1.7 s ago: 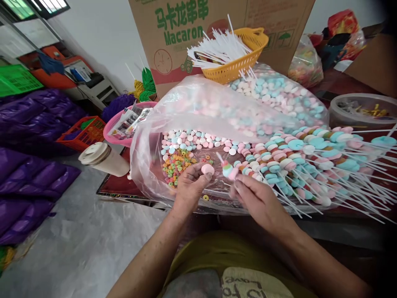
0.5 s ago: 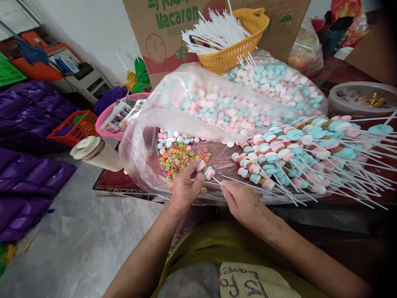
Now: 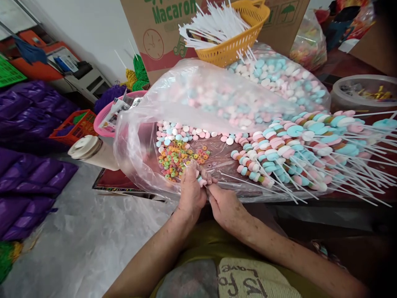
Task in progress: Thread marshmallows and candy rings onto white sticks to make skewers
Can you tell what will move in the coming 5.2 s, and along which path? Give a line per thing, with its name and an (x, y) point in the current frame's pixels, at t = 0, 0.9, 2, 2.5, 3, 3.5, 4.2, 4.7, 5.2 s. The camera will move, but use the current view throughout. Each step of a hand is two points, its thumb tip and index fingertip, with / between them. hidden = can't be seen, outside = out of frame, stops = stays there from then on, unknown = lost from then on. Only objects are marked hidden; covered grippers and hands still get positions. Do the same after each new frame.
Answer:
white skewer stick with mostly pink marshmallows: (203, 181) (222, 178) (221, 183) (225, 177) (219, 180) (219, 180) (197, 156) (181, 134) (193, 145)
pink marshmallow pair: (205, 168) (212, 173) (213, 176) (217, 170) (210, 172) (211, 174) (194, 151) (195, 150) (198, 149)
orange candy ring: hidden (201, 166) (207, 171) (212, 165) (204, 169) (205, 171) hidden hidden hidden
left hand: (198, 158)/(201, 173) (201, 164)/(201, 164) (208, 172)/(206, 169) (198, 158)/(198, 158) (196, 159)/(193, 159) (197, 161)/(198, 162) (187, 141)/(187, 143) (174, 138)/(173, 137) (195, 158)/(194, 149)
right hand: (210, 193)/(206, 196) (226, 184)/(225, 188) (229, 190)/(225, 191) (228, 183)/(226, 190) (224, 186)/(224, 194) (225, 186)/(227, 195) (200, 161)/(197, 166) (183, 139)/(182, 140) unknown

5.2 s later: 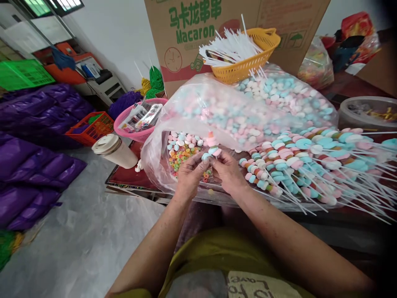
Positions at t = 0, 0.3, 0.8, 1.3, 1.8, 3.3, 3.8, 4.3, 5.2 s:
white skewer stick with mostly pink marshmallows: (205, 149) (218, 159) (226, 177) (225, 177) (217, 173) hidden hidden hidden hidden
white skewer stick with blue and white marshmallows: hidden hidden hidden hidden hidden (259, 189) (226, 172) (231, 166) (242, 172)
pink marshmallow pair: (210, 153) (213, 152) (217, 172) (220, 172) (213, 169) hidden hidden hidden hidden
orange candy ring: hidden (209, 147) (211, 168) (214, 169) (210, 166) hidden hidden hidden hidden
left hand: (208, 161)/(207, 153) (205, 163)/(200, 154) (203, 163)/(200, 154) (204, 166)/(206, 158) (202, 161)/(205, 157) (232, 180)/(240, 181) unknown

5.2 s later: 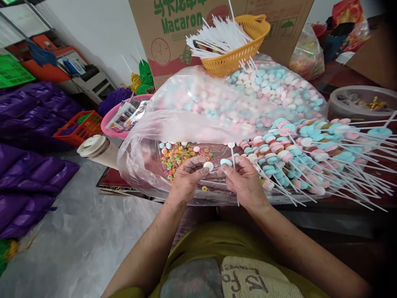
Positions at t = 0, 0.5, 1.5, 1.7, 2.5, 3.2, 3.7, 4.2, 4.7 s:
white skewer stick with blue and white marshmallows: (234, 168) (219, 175) (233, 163) (226, 168) (216, 174) (216, 174) (216, 171) stops
white marshmallow: (208, 166) (204, 165) (215, 182) (203, 176) (199, 166) (206, 168) (211, 168) (214, 167) (216, 168)
blue marshmallow: (226, 163) (207, 164) (219, 181) (207, 175) (203, 167) (209, 169) (215, 169) (217, 169) (220, 170)
left hand: (210, 169)/(206, 161) (213, 171)/(209, 161) (216, 186)/(218, 174) (204, 180)/(206, 168) (206, 172)/(200, 162) (209, 174)/(206, 164) (213, 175)/(213, 167) (210, 174)/(211, 164) (202, 164)/(203, 162)
right hand: (221, 167)/(222, 166) (218, 177)/(205, 163) (239, 147)/(227, 153) (240, 165)/(236, 163) (230, 186)/(217, 173) (226, 187)/(221, 175) (223, 182)/(220, 176) (226, 178)/(223, 180) (226, 179)/(226, 185)

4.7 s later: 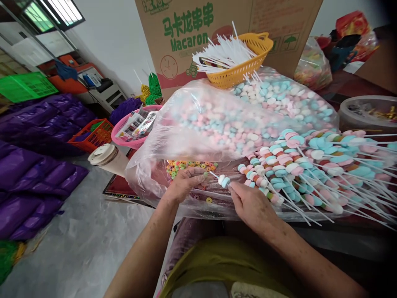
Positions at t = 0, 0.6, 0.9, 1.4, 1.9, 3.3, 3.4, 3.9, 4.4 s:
white skewer stick with blue and white marshmallows: (225, 181) (228, 189) (235, 188) (224, 190) (222, 188) (212, 177) (196, 162) (232, 146) (251, 155)
white marshmallow: (222, 180) (226, 188) (234, 186) (222, 189) (221, 186) (211, 175) (194, 161) (231, 144) (249, 153)
blue marshmallow: (226, 182) (230, 191) (237, 190) (226, 191) (224, 189) (214, 178) (198, 162) (233, 148) (252, 159)
green candy ring: (207, 174) (223, 185) (230, 184) (218, 187) (217, 183) (209, 173) (213, 167) (230, 140) (248, 149)
yellow-orange candy ring: hidden hidden hidden hidden (210, 176) (207, 171) (211, 165) (229, 137) (248, 145)
left hand: (207, 176)/(209, 173) (212, 172)/(212, 173) (213, 173)/(213, 171) (211, 185)/(209, 180) (212, 182)/(207, 179) (206, 174)/(205, 175) (188, 149)/(185, 147) (207, 179)/(206, 181) (217, 162)/(220, 159)
right hand: (232, 192)/(232, 198) (231, 199)/(234, 210) (240, 196)/(242, 208) (235, 201)/(233, 204) (231, 199)/(227, 200) (213, 183)/(215, 193) (201, 161)/(201, 168) (233, 150)/(229, 159) (247, 163)/(239, 171)

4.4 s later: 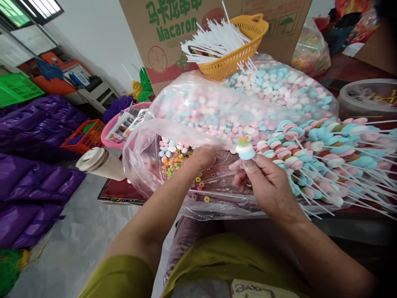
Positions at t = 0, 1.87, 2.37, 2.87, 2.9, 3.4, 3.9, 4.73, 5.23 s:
white skewer stick with blue and white marshmallows: (246, 151) (246, 169) (229, 170) (213, 170) (212, 170) (210, 121) (225, 167) (218, 170) (233, 151)
white marshmallow: (244, 149) (245, 166) (227, 167) (212, 167) (211, 167) (209, 120) (223, 165) (217, 169) (232, 149)
blue marshmallow: (247, 155) (247, 173) (230, 173) (215, 173) (214, 173) (211, 123) (226, 169) (220, 172) (235, 154)
pink marshmallow: hidden hidden hidden hidden hidden (192, 156) (194, 162) (207, 159) (205, 173)
green candy ring: (243, 144) (243, 161) (226, 162) (210, 164) (209, 164) (207, 116) (221, 162) (215, 166) hidden
yellow-orange candy ring: (243, 140) (242, 157) (224, 159) (208, 160) (207, 160) (206, 113) (220, 160) (214, 164) hidden
large clear plastic bag of marshmallows: (228, 128) (228, 128) (228, 128) (228, 128) (228, 128) (235, 125) (221, 131) stops
left hand: (212, 158)/(215, 155) (206, 185)/(204, 187) (105, 155)/(98, 156) (72, 165)/(73, 169) (73, 174)/(74, 176) (171, 142)/(171, 140) (192, 163)/(192, 162) (206, 153)/(225, 163) (202, 161)/(203, 159)
right hand: (241, 160)/(234, 169) (244, 183)/(234, 185) unknown

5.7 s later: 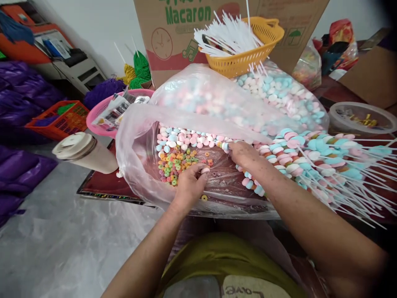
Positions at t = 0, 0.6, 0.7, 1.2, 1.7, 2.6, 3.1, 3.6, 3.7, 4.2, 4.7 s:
white skewer stick with blue and white marshmallows: (228, 147) (229, 146) (229, 152) (225, 161) (229, 190) (219, 185) (210, 188) (228, 173) (236, 180) (240, 182) (240, 188)
white marshmallow: (235, 151) (229, 150) (227, 150) (223, 159) (227, 189) (217, 184) (208, 187) (229, 173) (236, 179) (239, 181) (240, 188)
blue marshmallow: (229, 148) (230, 146) (230, 154) (226, 164) (232, 192) (221, 187) (211, 190) (230, 177) (239, 183) (241, 186) (242, 192)
pink marshmallow: (205, 171) (204, 171) (208, 168) (217, 173) (207, 170) (209, 182) (202, 178) (224, 164) (231, 169) (233, 171) (233, 177)
white marshmallow: hidden (231, 157) (228, 164) (220, 175) (210, 172) (211, 182) (204, 180) (225, 167) (232, 173) (234, 174) (234, 180)
green candy ring: hidden hidden (225, 146) (221, 155) (222, 186) hidden hidden hidden hidden hidden hidden
yellow-orange candy ring: hidden hidden (221, 143) (220, 151) (220, 184) hidden hidden hidden hidden hidden hidden
left hand: (209, 173)/(209, 171) (212, 170)/(210, 169) (213, 167)/(212, 165) (222, 177)/(222, 166) (213, 175)/(207, 165) (211, 188)/(213, 178) (197, 167)/(205, 174) (213, 155)/(215, 154) (221, 146)/(220, 147) (216, 151)/(214, 150) (209, 162)/(209, 163)
right hand: (225, 153)/(225, 154) (228, 162)/(231, 162) (226, 165)/(227, 164) (221, 174)/(225, 178) (240, 201)/(241, 212) (228, 197)/(224, 201) (219, 202)/(216, 211) (229, 188)/(229, 199) (237, 191)/(241, 206) (243, 194)/(248, 210) (245, 199)/(250, 216)

